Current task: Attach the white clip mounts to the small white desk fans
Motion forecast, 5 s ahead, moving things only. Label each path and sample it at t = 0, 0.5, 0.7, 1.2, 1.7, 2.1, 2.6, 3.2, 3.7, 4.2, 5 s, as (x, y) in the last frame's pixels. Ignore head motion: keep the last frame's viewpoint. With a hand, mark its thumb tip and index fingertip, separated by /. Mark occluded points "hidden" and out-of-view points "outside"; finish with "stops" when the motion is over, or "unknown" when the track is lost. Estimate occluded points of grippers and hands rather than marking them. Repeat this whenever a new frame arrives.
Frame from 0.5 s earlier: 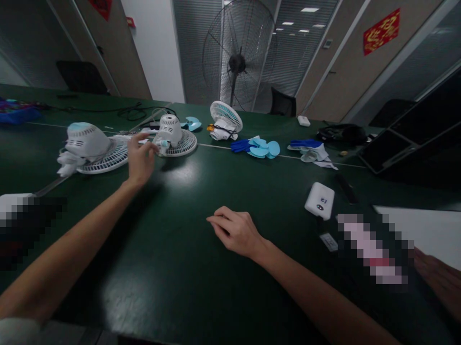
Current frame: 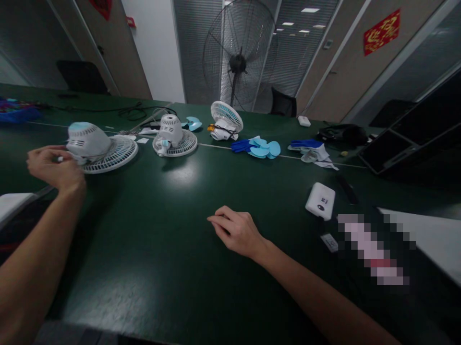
small white desk fan with light blue cap: (98, 148) (98, 147) (99, 146) (99, 146) (106, 150) (128, 166) (206, 188) (222, 183) stops
white plastic clip mount: hidden hidden hidden hidden (133, 168) (147, 187) (96, 219) (96, 219) (164, 214) (202, 207) (184, 200)
right hand: (215, 224)/(208, 219) (214, 224)/(207, 219) (214, 224)/(207, 219) (214, 224)/(207, 220) (213, 224)/(207, 220) (214, 224)/(206, 219) (214, 234)/(212, 233) (213, 229)/(209, 220) (213, 239)/(200, 229) (238, 218)/(229, 209) (231, 205)/(225, 199)

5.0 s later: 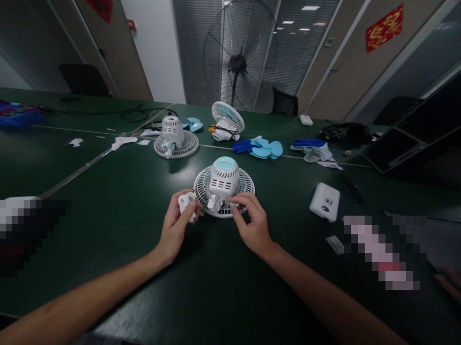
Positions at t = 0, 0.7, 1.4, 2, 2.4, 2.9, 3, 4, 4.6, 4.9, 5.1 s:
white plastic clip mount: (188, 205) (201, 215) (208, 210) (210, 209) (210, 210) stops
left hand: (193, 204)/(194, 191) (208, 219)/(204, 207) (212, 217)/(209, 205) (214, 224)/(212, 205) (215, 226)/(212, 208) (213, 224)/(211, 208) (213, 224)/(211, 208) (214, 226)/(209, 210) stops
right hand: (234, 208)/(228, 202) (233, 208)/(227, 203) (228, 217)/(222, 210) (232, 211)/(223, 204) (228, 212)/(224, 207) (229, 214)/(223, 206) (230, 213)/(224, 207) (228, 212)/(225, 210) (228, 215)/(222, 210) (227, 215)/(221, 207) (225, 214)/(223, 215)

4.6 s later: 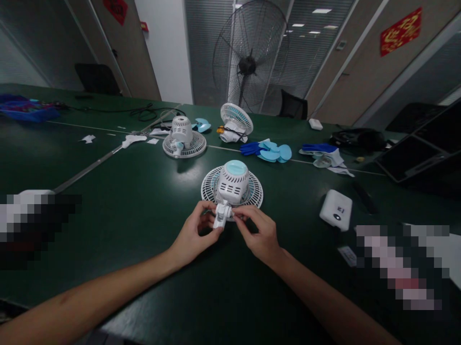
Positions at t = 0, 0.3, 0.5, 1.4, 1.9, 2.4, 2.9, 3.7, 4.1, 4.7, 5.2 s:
left hand: (223, 230)/(216, 212) (222, 229)/(216, 213) (223, 228)/(217, 214) (222, 220)/(217, 210) stops

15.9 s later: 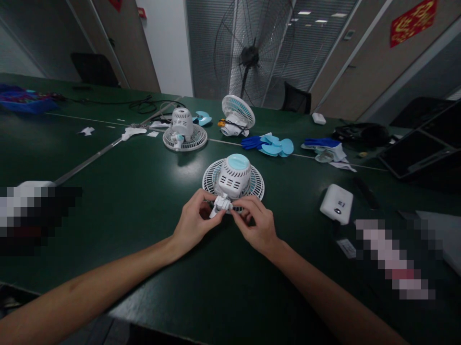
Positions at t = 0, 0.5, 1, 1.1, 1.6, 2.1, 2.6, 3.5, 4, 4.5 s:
right hand: (235, 212)/(232, 207) (235, 212)/(232, 204) (233, 211)/(232, 206) (234, 212)/(232, 207) (234, 210)/(231, 209) (234, 210)/(230, 212) (237, 209)/(232, 205) (235, 211)/(230, 206) (235, 211)/(230, 209) (230, 207)/(230, 216)

